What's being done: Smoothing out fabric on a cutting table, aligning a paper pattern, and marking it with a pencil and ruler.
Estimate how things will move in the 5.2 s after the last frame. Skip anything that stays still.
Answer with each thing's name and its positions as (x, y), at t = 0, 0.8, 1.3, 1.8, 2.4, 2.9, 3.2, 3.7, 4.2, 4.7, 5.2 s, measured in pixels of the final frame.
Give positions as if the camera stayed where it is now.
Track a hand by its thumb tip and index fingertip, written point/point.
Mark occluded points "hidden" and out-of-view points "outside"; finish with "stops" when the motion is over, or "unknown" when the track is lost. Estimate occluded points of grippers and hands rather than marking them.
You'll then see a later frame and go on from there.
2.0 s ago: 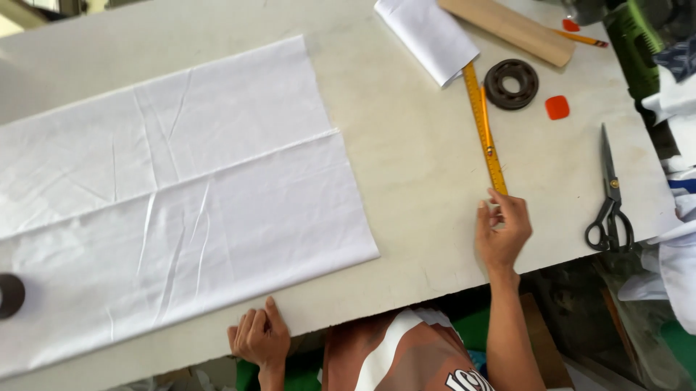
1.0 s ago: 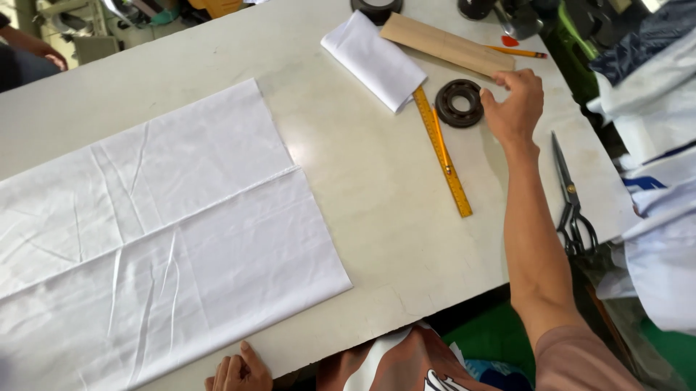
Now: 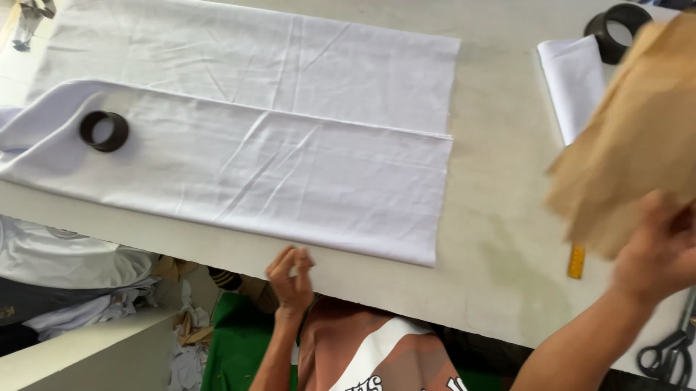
brown paper pattern: (594, 133) (422, 208) (380, 208) (393, 191) (366, 199) (366, 203) (370, 202) (281, 141) (301, 150) (323, 194) (326, 196)
left hand: (304, 245)/(312, 267) (378, 221)/(371, 215) (375, 217)/(375, 239) (292, 176)/(294, 183) (291, 171)/(284, 150) (293, 135)/(290, 122) (288, 127)/(289, 121) (118, 70)/(120, 35) (301, 82)/(298, 52) (169, 154)/(152, 148) (211, 248)/(203, 251)

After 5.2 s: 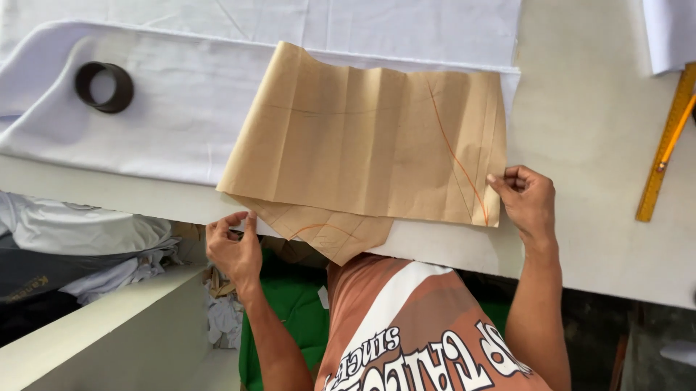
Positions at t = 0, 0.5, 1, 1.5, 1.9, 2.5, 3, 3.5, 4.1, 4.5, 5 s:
brown paper pattern: (370, 147) (369, 139) (313, 115) (315, 117) (312, 119) (318, 112) (341, 121) (320, 123) (313, 125) (297, 126) (303, 125)
left hand: (250, 213)/(243, 216) (212, 208)/(204, 217) (60, 155)/(72, 141) (137, 168)/(161, 150) (146, 166)/(163, 151) (115, 122)/(135, 122) (99, 180)/(72, 145) (107, 101)/(104, 117) (106, 110)/(91, 110) (83, 114)/(64, 104) (97, 118)/(90, 118)
right hand: (490, 175)/(497, 179) (499, 163)/(504, 169) (498, 167)/(503, 173) (491, 175)/(499, 184) (490, 173)/(499, 183) (495, 159)/(504, 173) (503, 166)/(513, 171) (507, 167)/(516, 174) (506, 169)/(515, 176) (502, 168)/(511, 175) (500, 168)/(512, 172)

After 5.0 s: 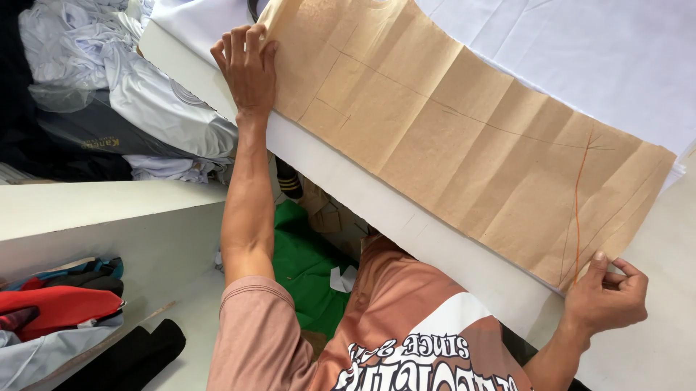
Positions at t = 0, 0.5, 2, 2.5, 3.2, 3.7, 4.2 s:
brown paper pattern: (451, 128) (460, 112) (493, 141) (500, 144) (514, 156) (529, 163) (530, 162)
left hand: (271, 36)/(266, 33) (441, 154)/(440, 136) (561, 259)/(578, 225) (560, 266)/(587, 238) (567, 283)/(592, 253) (570, 284)/(598, 256) (572, 283)/(600, 257)
right hand: (603, 255)/(614, 264) (618, 291)/(618, 290) (582, 287)/(589, 295) (575, 286)/(589, 293) (573, 300)/(582, 302) (580, 301)/(592, 298) (577, 301)/(591, 290)

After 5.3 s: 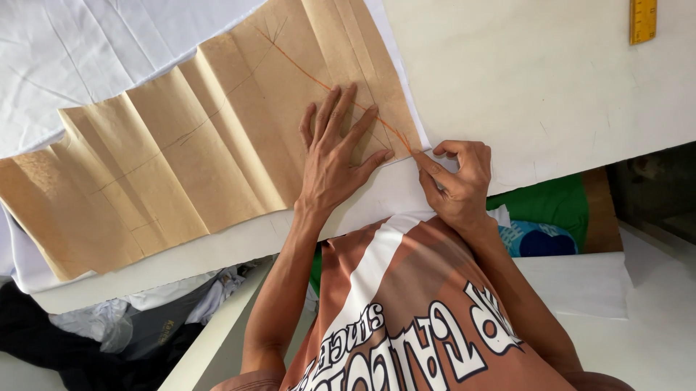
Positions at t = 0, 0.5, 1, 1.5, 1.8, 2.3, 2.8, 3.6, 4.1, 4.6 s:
brown paper pattern: (212, 147) (209, 146) (203, 142) (199, 144) (198, 150) (197, 150) (224, 137) (250, 118) (212, 133) (192, 153)
right hand: (427, 158)/(415, 152) (426, 156)/(413, 152) (427, 158)/(412, 153) (433, 160)/(410, 154) (435, 159)/(404, 156) (446, 152)/(424, 146) (441, 155)/(420, 149) (438, 155)/(417, 150) (435, 157)/(407, 152) (431, 158)/(400, 158)

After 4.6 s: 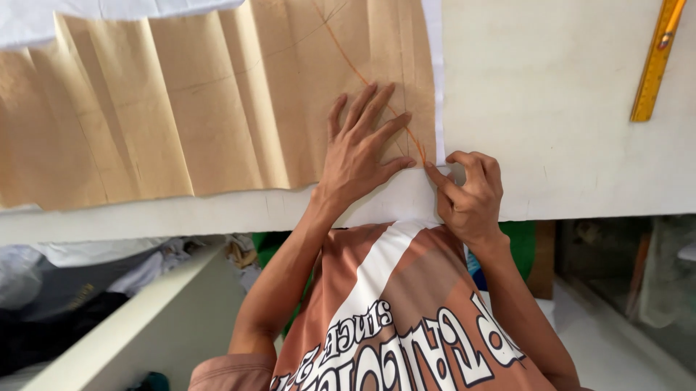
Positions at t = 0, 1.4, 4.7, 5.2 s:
brown paper pattern: (217, 103) (231, 120) (286, 62) (268, 77)
right hand: (453, 174)/(425, 166) (417, 162)/(413, 144) (428, 164)/(396, 120) (425, 163)/(394, 121)

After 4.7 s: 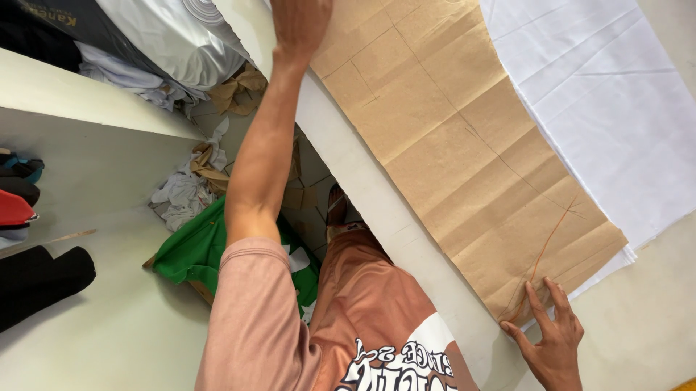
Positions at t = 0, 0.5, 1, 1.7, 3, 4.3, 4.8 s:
brown paper pattern: (462, 152) (449, 147) stops
black ring weight: hidden hidden hidden hidden outside (470, 74) (437, 81)
right hand: (504, 324)/(526, 286) (504, 323)/(524, 285) (505, 324)/(526, 287) (502, 325)/(524, 287) outside (502, 71)/(496, 74) (464, 90)/(457, 95)

